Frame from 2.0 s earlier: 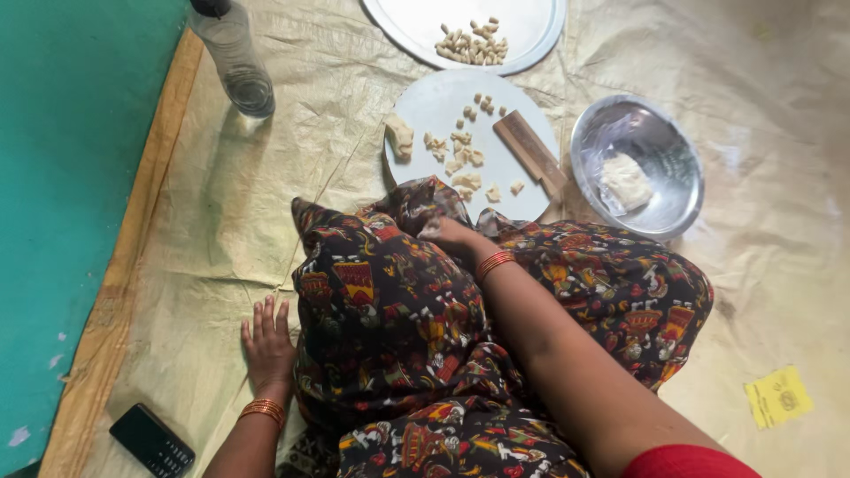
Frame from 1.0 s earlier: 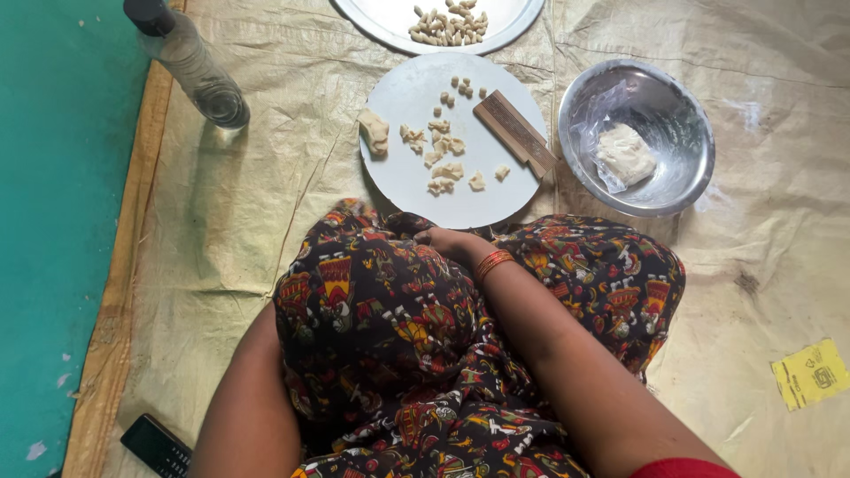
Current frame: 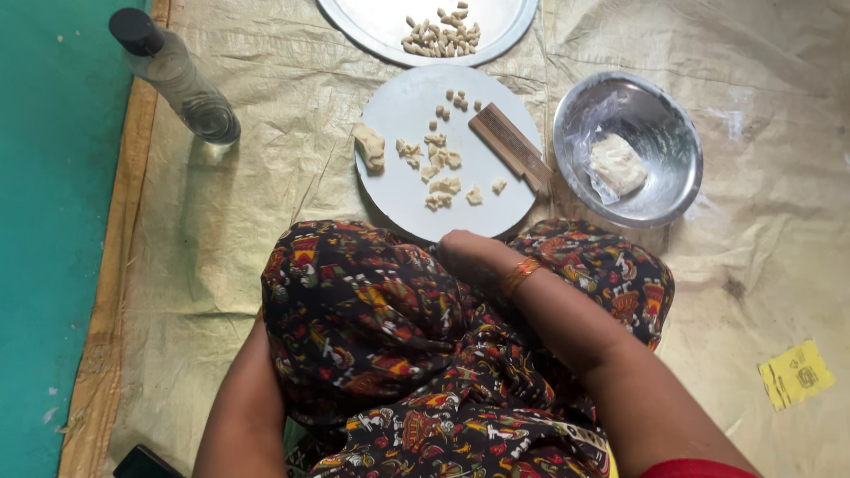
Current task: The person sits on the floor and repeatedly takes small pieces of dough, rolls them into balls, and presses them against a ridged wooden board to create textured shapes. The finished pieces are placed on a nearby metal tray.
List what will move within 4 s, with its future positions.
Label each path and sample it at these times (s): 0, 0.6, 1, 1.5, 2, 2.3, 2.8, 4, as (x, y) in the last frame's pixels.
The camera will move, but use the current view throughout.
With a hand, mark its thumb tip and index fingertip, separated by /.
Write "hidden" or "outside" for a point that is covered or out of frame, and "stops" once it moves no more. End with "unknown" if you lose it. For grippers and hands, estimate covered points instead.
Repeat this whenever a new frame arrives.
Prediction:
small dough ball: hidden hidden (471, 155) (470, 138) (460, 120) (456, 116) (448, 137) hidden
left hand: (324, 276)/(325, 270) (320, 197)/(304, 171) (469, 151)/(467, 136) (468, 136)/(467, 134) (453, 120)/(454, 113) (447, 109)/(450, 103) (439, 124)/(437, 96) (372, 110)/(410, 98)
right hand: (456, 262)/(451, 264) (468, 179)/(464, 165) (480, 151)/(477, 144) (466, 142)/(467, 134) (454, 166)/(454, 165) (449, 184)/(444, 181) (448, 138)/(447, 128) (419, 175)/(422, 131)

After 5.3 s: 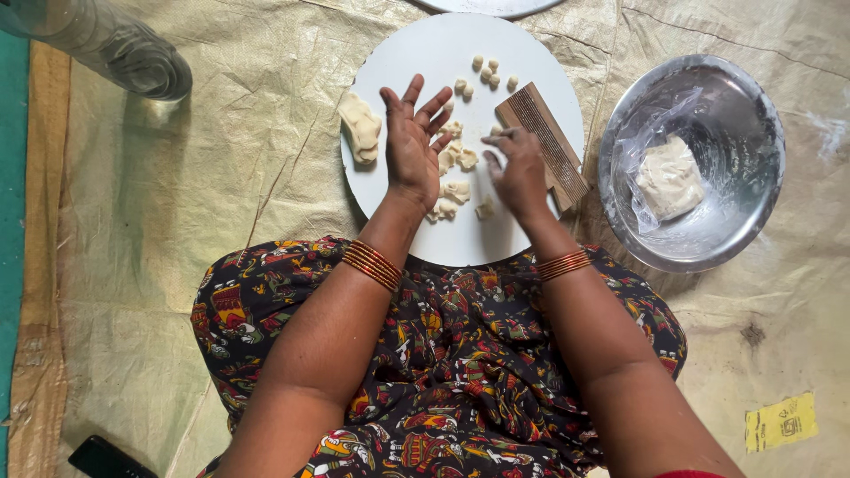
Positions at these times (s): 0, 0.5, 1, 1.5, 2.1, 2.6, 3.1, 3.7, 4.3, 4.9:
small dough ball: hidden (470, 150) (486, 147) (480, 153) (487, 147) (492, 144) (490, 145) (498, 153) (481, 136) (483, 146)
left hand: (382, 94)/(421, 77) (468, 146)/(480, 134) (483, 142)/(487, 139) (481, 142)/(485, 141) (484, 149)/(489, 138) (483, 139)/(489, 137) (491, 146)/(490, 137) (491, 160)/(495, 154) (475, 136)/(481, 125) (483, 146)/(484, 140)
right hand: (485, 156)/(485, 145) (485, 154)/(482, 149) (488, 150)/(489, 141) (481, 160)/(495, 130) (490, 152)/(490, 145) (494, 149)/(493, 136) (488, 154)/(492, 143) stops

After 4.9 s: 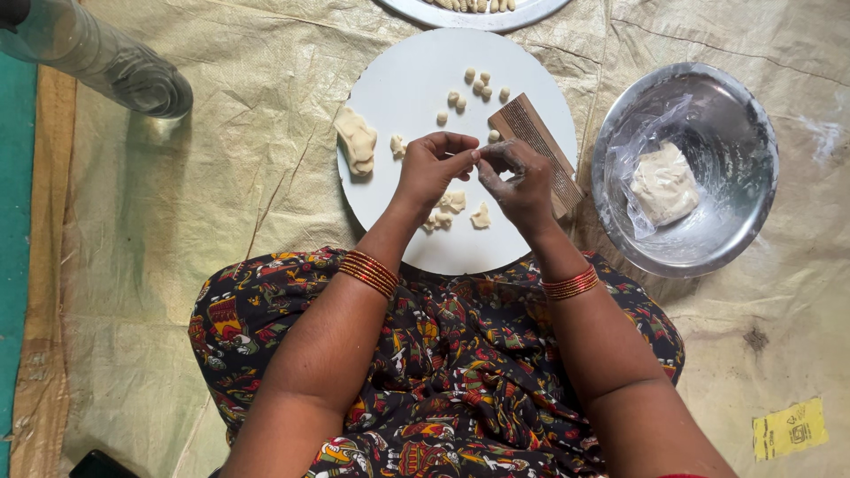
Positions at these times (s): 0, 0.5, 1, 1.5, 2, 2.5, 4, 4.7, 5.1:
small dough ball: (475, 154) (483, 146) (464, 142) (446, 152) (424, 163) hidden (476, 120) stops
left hand: (475, 154)/(477, 148) (477, 153)/(482, 142) (462, 143)/(458, 121) (407, 104)/(428, 82) (363, 104)/(412, 68) (384, 111)/(434, 83) (397, 102)/(418, 96) (467, 156)/(466, 152) (470, 156)/(463, 140)
right hand: (476, 161)/(480, 153) (472, 169)/(474, 170) (472, 160)/(468, 161) (433, 192)/(431, 163) (428, 243)/(429, 158) (431, 224)/(450, 143) (444, 206)/(444, 188) (474, 157)/(470, 148) (475, 158)/(473, 140)

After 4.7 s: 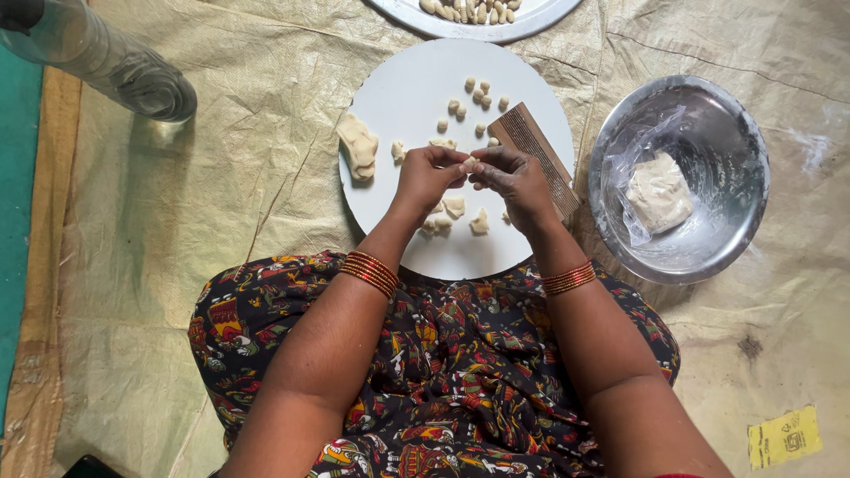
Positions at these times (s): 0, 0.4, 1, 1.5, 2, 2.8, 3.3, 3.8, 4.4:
small dough ball: (470, 165) (474, 159) (476, 158) (476, 164) (428, 134) (427, 151) (427, 163) (429, 166) (431, 170)
left hand: (469, 165)/(468, 161) (472, 165)/(465, 150) (476, 156)/(476, 154) (474, 163)/(470, 167) (427, 131)/(439, 112) (411, 111)/(427, 94) (370, 113)/(410, 88) (380, 115)/(426, 88) (368, 116)/(417, 90)
right hand: (476, 166)/(472, 157) (477, 166)/(475, 149) (476, 167)/(479, 158) (476, 167)/(477, 162) (456, 213)/(451, 208) (435, 196)/(431, 169) (431, 241)/(433, 158) (435, 247)/(440, 157) (424, 237)/(439, 153)

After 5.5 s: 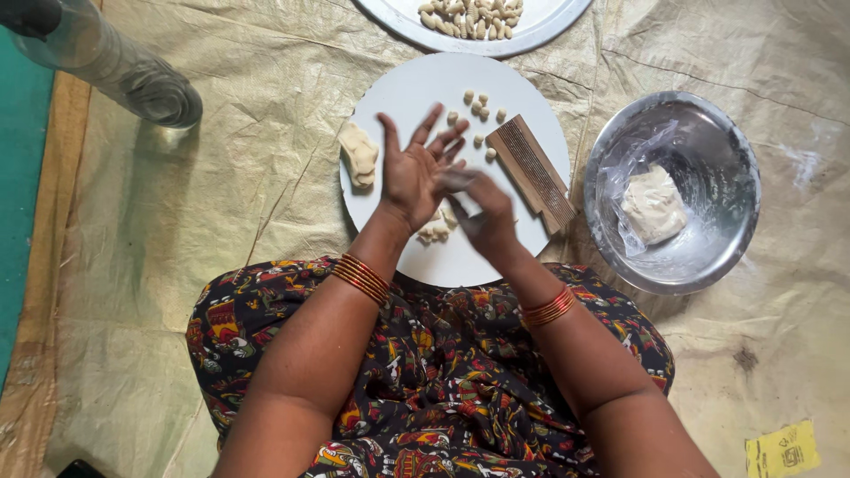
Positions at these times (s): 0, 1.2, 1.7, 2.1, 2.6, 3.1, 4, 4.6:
small dough ball: hidden (475, 168) (474, 157) (471, 165) (467, 176) (471, 142) stops
left hand: (373, 119)/(439, 108) (472, 170)/(473, 161) (470, 157)/(476, 144) (469, 162)/(471, 153) (460, 177)/(454, 136) (444, 150)/(418, 119) (449, 158)/(447, 145) (449, 176)/(452, 171)
right hand: (442, 197)/(439, 183) (477, 173)/(480, 168) (454, 217)/(450, 215) (469, 190)/(467, 184) (463, 193)/(464, 175) (483, 178)/(478, 147) (478, 175)/(470, 165) (468, 175)/(469, 156)

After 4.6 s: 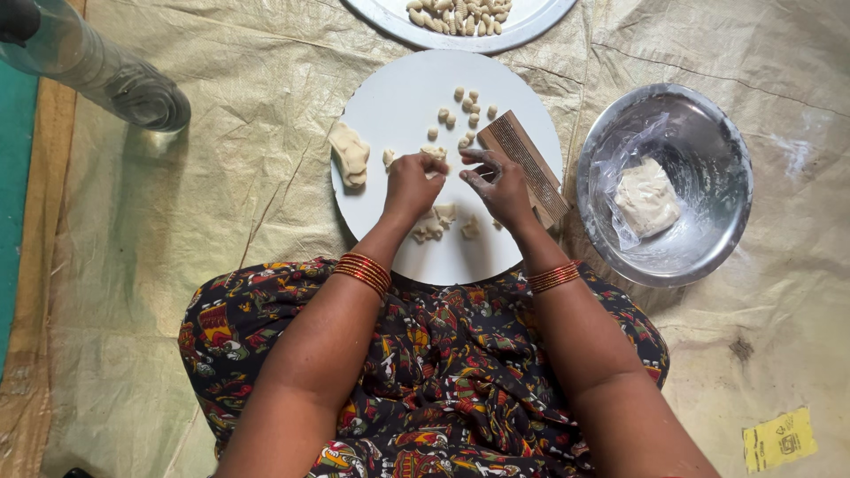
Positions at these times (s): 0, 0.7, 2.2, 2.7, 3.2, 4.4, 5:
small dough piece: (436, 173) (463, 161) (470, 164) (468, 161) (466, 157) (470, 158) hidden
left hand: (444, 177)/(446, 171) (460, 158)/(459, 158) (463, 160)/(468, 160) (462, 161)/(466, 155) (464, 166)/(466, 153) (469, 161)/(468, 151) (446, 152)/(447, 129)
right hand: (462, 175)/(463, 156) (461, 174)/(467, 160) (475, 167)/(472, 162) (466, 168)/(467, 152) (475, 167)/(469, 156) (468, 176)/(467, 173) (457, 190)/(448, 185)

